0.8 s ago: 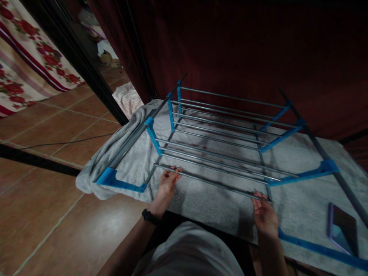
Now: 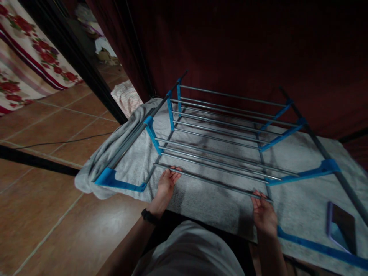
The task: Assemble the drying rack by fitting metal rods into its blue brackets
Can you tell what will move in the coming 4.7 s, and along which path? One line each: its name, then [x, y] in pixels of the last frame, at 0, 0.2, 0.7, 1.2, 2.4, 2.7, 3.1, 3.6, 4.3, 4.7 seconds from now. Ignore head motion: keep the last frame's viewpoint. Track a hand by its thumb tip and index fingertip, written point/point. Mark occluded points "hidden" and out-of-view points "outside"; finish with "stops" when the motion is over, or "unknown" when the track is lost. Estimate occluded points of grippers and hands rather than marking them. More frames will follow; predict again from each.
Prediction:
long silver metal rod: [209, 181] [209, 181] [207, 179] [205, 178] [215, 183] [209, 183] [214, 183] [219, 186] [220, 187] [217, 186]
left hand: [170, 168]/[173, 168] [173, 169]/[174, 169] [173, 168]/[174, 169] [176, 169]/[173, 172] [200, 183]/[198, 180] [213, 187]/[210, 184] [199, 179]/[196, 179] [175, 170]/[175, 169] [177, 171]/[175, 170] [193, 178]/[191, 177]
right hand: [262, 199]/[264, 197] [262, 199]/[263, 197] [261, 198]/[263, 197] [260, 195]/[263, 194] [234, 190]/[235, 188] [226, 189]/[228, 188] [228, 191]/[230, 189] [236, 193]/[235, 191] stops

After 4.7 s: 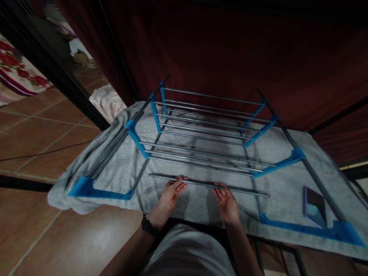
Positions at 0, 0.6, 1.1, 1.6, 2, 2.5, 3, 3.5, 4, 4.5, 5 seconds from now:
long silver metal rod: [206, 184] [195, 180] [195, 179] [195, 179] [195, 179] [194, 180] [196, 179] [199, 181] [208, 185] stops
left hand: [182, 180]/[180, 179] [174, 176]/[170, 177] [173, 176]/[171, 177] [173, 175]/[170, 178] [174, 176]/[171, 177] [173, 177]/[171, 177] [174, 176]/[173, 176] [180, 178]/[176, 178] [185, 181]/[181, 181] [161, 174]/[164, 175] [160, 173]/[163, 174]
right hand: [225, 188]/[223, 186] [246, 189]/[245, 187] [250, 189]/[248, 189] [248, 189]/[249, 192] [247, 188]/[249, 191] [260, 192]/[251, 190] [249, 188]/[246, 188] [231, 187]/[232, 187] [219, 189]/[221, 188] [222, 191]/[223, 189] [222, 190]/[223, 188]

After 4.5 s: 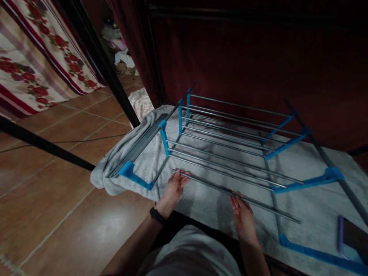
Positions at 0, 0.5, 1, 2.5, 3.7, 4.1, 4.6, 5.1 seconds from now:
long silver metal rod: [225, 191] [225, 190] [223, 189] [207, 179] [208, 182] [212, 183] [218, 186] [220, 187]
left hand: [180, 171]/[182, 173] [179, 170]/[182, 172] [184, 172]/[186, 174] [198, 177]/[194, 177] [201, 180]/[198, 178] [204, 181]/[201, 178] [198, 179]/[195, 177] [172, 168]/[177, 169]
right hand: [238, 199]/[240, 197] [238, 198]/[240, 197] [235, 196]/[237, 195] [271, 205]/[275, 204] [264, 201]/[272, 204] [256, 197]/[260, 198] [249, 198]/[251, 198] [250, 200]/[253, 200]

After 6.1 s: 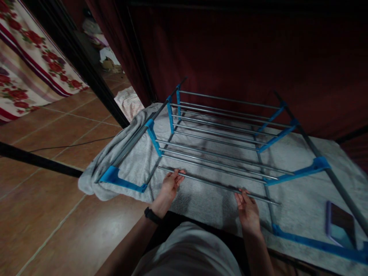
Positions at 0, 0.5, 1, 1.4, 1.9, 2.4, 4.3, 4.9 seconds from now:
long silver metal rod: [215, 184] [212, 182] [209, 182] [211, 182] [207, 183] [201, 180] [205, 169] [184, 150]
left hand: [179, 171]/[177, 172] [195, 177]/[191, 176] [203, 181]/[199, 178] [208, 183]/[203, 179] [213, 186]/[209, 183] [203, 180]/[198, 180] [181, 151]/[181, 150] [190, 148]/[188, 145]
right hand: [243, 192]/[246, 195] [241, 192]/[243, 196] [239, 192]/[242, 191] [229, 189]/[231, 188] [224, 188]/[225, 187] [254, 194]/[252, 193] [264, 206]/[263, 203] [240, 196]/[238, 193]

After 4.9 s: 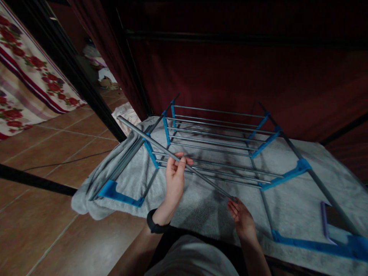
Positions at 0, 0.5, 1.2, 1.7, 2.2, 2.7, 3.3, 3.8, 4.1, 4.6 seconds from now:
long silver metal rod: [180, 160] [173, 151] [186, 127] [198, 126] [227, 143] [228, 180] [213, 188] [215, 190] [216, 183] [216, 176]
left hand: [185, 158]/[183, 155] [193, 163]/[191, 159] [211, 179]/[210, 175] [211, 184]/[211, 179] [208, 183]/[208, 176] [199, 193]/[200, 189] [189, 196]/[192, 191] [190, 190]/[198, 186] [194, 185]/[203, 181] [199, 178]/[202, 178]
right hand: [238, 203]/[236, 200] [225, 204]/[224, 201] [210, 206]/[210, 210] [205, 209]/[204, 210] [208, 205]/[205, 203] [228, 196]/[225, 196] [262, 191]/[263, 187] [269, 197]/[268, 196] [274, 194]/[275, 191] [274, 187]/[276, 184]

